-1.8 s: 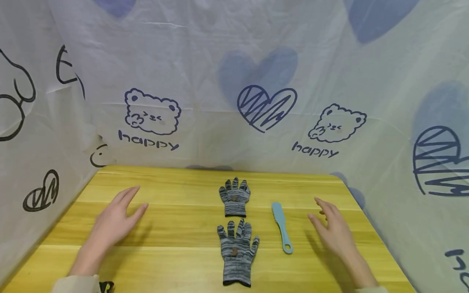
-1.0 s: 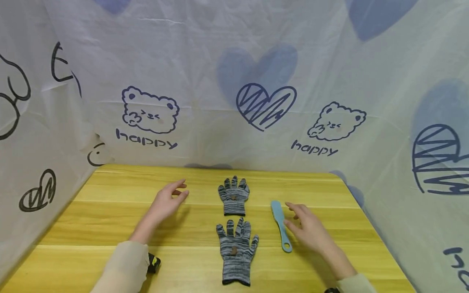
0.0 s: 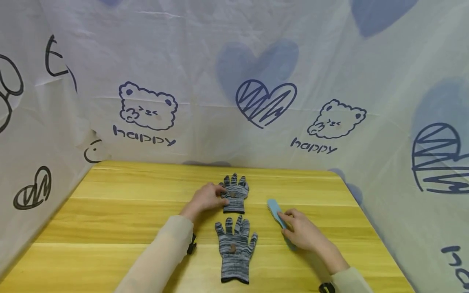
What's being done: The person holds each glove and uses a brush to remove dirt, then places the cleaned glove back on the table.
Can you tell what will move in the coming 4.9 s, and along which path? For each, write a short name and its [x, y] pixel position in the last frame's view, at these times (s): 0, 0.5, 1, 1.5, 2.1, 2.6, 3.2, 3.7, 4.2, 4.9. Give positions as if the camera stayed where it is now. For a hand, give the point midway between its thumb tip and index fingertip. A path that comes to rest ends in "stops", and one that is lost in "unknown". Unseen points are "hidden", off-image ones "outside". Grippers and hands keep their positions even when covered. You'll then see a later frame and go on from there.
gray striped knit glove: [234, 195] [233, 198] [231, 197] [228, 194] [223, 193] [221, 191] [213, 183] [211, 179] [213, 183] [214, 183]
light blue brush: [282, 221] [281, 219] [281, 219] [281, 219] [281, 218] [281, 216] [270, 194] [244, 183] [230, 185] [230, 188]
left hand: [228, 194] [224, 196] [219, 194] [218, 189] [214, 190] [212, 188] [206, 181] [205, 178] [208, 182] [210, 180]
right hand: [276, 216] [277, 216] [277, 216] [277, 215] [277, 215] [276, 209] [267, 190] [242, 181] [230, 182] [228, 186]

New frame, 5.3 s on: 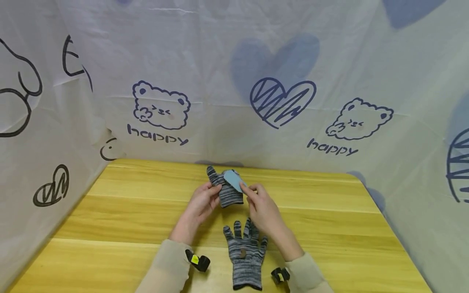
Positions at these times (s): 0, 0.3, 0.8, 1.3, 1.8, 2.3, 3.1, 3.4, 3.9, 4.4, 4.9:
light blue brush: [243, 190] [245, 188] [245, 186] [242, 190] [247, 188] [242, 189] [247, 188] [251, 185] [240, 192] [245, 189] [252, 185]

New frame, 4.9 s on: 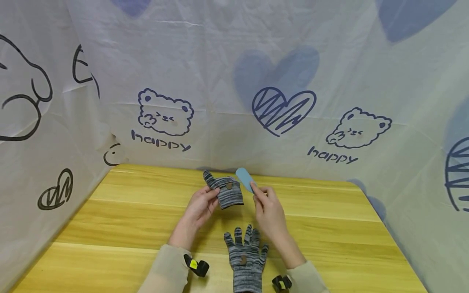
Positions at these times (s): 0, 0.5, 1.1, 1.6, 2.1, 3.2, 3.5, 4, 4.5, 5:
light blue brush: [253, 191] [242, 198] [247, 197] [252, 194] [244, 198] [250, 193] [246, 198] [249, 197] [257, 194] [242, 199]
right hand: [249, 187] [239, 194] [243, 193] [247, 189] [241, 194] [247, 189] [243, 193] [246, 193] [252, 189] [239, 195]

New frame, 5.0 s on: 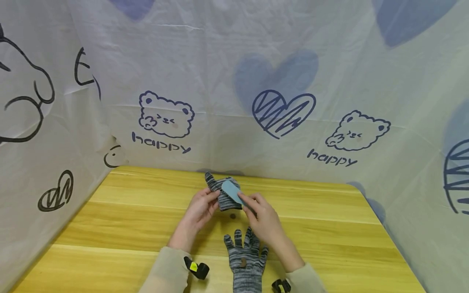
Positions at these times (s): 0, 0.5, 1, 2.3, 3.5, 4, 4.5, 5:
light blue brush: [242, 201] [245, 200] [248, 198] [257, 197] [247, 199] [257, 193] [255, 189] [248, 194]
right hand: [239, 197] [242, 195] [245, 194] [253, 192] [244, 194] [253, 189] [242, 192] [234, 203]

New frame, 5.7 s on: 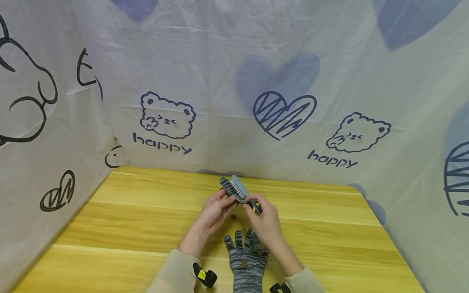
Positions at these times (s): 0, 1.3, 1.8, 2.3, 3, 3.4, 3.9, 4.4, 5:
gray striped knit glove: [236, 193] [249, 186] [243, 191] [240, 192] [232, 190] stops
light blue brush: [247, 198] [265, 188] [260, 193] [258, 194] [249, 194] [246, 199] [247, 199] [257, 194] [245, 198]
left hand: [233, 190] [245, 199] [237, 193] [233, 191] [228, 189] [228, 188] [227, 187] stops
right hand: [242, 200] [262, 187] [256, 191] [255, 191] [246, 191] [242, 195] [244, 195] [253, 190] [243, 194]

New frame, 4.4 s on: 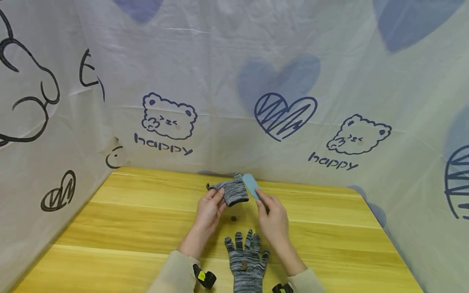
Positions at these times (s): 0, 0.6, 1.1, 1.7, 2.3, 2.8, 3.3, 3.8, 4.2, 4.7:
light blue brush: [257, 195] [246, 200] [247, 201] [256, 196] [245, 201] [248, 200] [252, 197] [252, 196] [246, 201] [249, 199]
right hand: [254, 192] [244, 195] [244, 196] [253, 191] [243, 196] [246, 195] stops

